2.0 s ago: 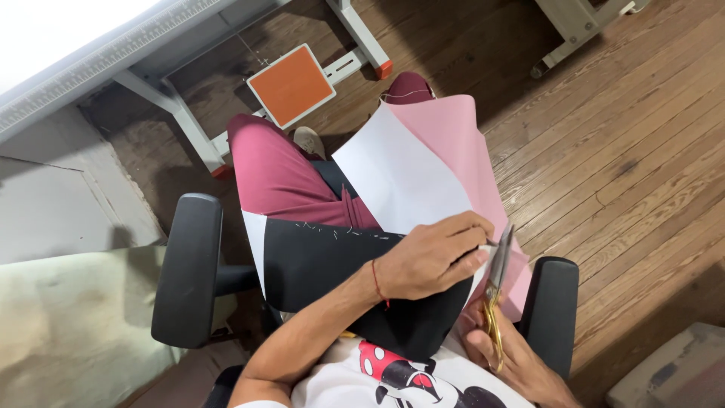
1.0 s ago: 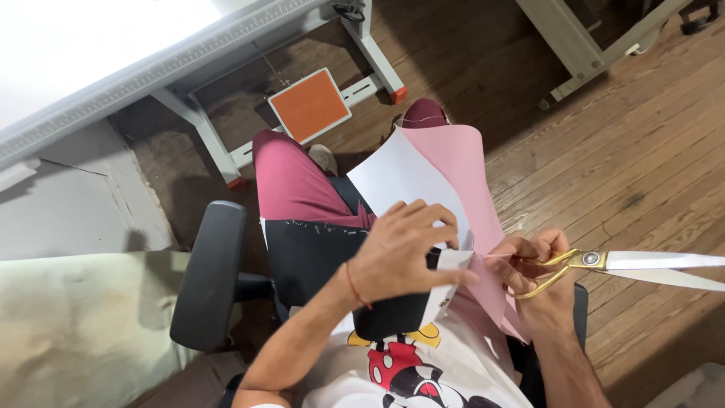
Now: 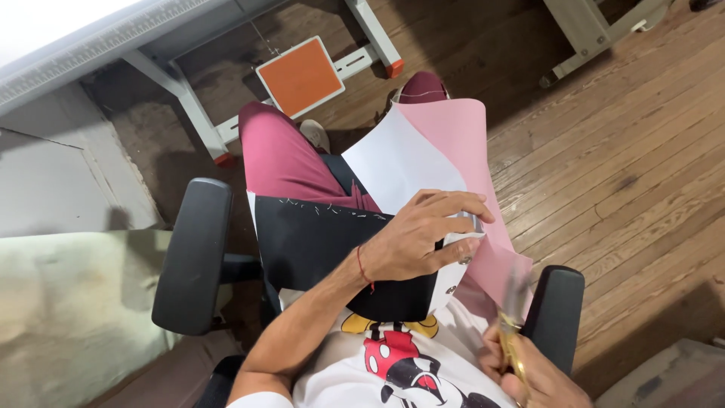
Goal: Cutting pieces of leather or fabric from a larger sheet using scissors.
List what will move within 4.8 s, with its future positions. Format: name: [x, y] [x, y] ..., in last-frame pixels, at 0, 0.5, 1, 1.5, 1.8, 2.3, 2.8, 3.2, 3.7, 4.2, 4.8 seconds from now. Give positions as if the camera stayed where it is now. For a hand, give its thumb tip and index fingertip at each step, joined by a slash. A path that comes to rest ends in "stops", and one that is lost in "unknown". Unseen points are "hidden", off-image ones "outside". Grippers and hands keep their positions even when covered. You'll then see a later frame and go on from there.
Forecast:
gold-handled scissors: [509, 325] [487, 307] [483, 299] [506, 279] [622, 300] [597, 231] [569, 206] [684, 247] [487, 310] [479, 296] [563, 243]
stitched black, white and pink leather piece: [406, 211] [402, 215] [405, 217] [401, 216] [401, 220] [410, 212] [400, 227] [392, 224] stops
left hand: [476, 249]/[473, 247] [473, 253]/[477, 250] [474, 256]/[479, 249] [473, 263]/[476, 257] [476, 265]/[471, 261] [445, 254]/[425, 241] [465, 294]/[443, 282] [465, 256]/[456, 242] [466, 251]/[462, 244] [470, 259]/[456, 252] [474, 257]/[454, 255]
right hand: [505, 377]/[482, 338] [482, 355]/[474, 328] [464, 339]/[463, 331] [478, 323]/[475, 310] [517, 274]/[587, 275] [483, 244]/[532, 235] [488, 257]/[524, 234] [638, 284]/[617, 267] [500, 350]/[473, 345] [485, 336]/[461, 323] [472, 254]/[519, 239]

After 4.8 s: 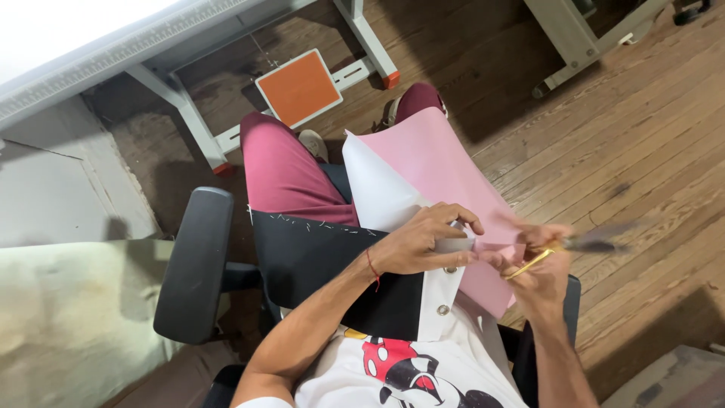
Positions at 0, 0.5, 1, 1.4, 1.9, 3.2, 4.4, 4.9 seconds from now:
gold-handled scissors: [563, 245] [570, 221] [571, 309] [483, 310] [487, 290] [481, 289] [594, 238] [673, 308]
left hand: [476, 259]/[456, 257] [464, 258]/[449, 262] [466, 259]/[457, 250] [466, 265]/[459, 253] [472, 273]/[462, 262] [475, 273]/[462, 264] [468, 255]/[458, 247] [465, 240]/[461, 236]
right hand: [474, 256]/[520, 241] [481, 242]/[531, 234] [551, 361]/[520, 320] [489, 353]/[475, 338] [484, 323]/[468, 318] [487, 326]/[462, 318] [502, 250]/[548, 233] [578, 298]/[597, 285]

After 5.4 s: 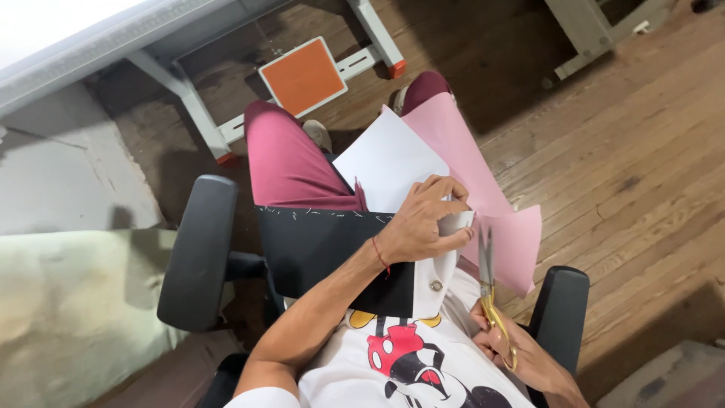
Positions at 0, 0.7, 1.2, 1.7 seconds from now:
gold-handled scissors: [487, 291] [478, 281] [556, 247] [566, 225]
left hand: [467, 233]/[468, 221] [465, 238]/[469, 225] [470, 239]/[467, 231] [473, 238]/[461, 237]
right hand: [488, 328]/[473, 325] [477, 315]/[462, 308] [509, 289]/[512, 262] [485, 227]/[514, 218]

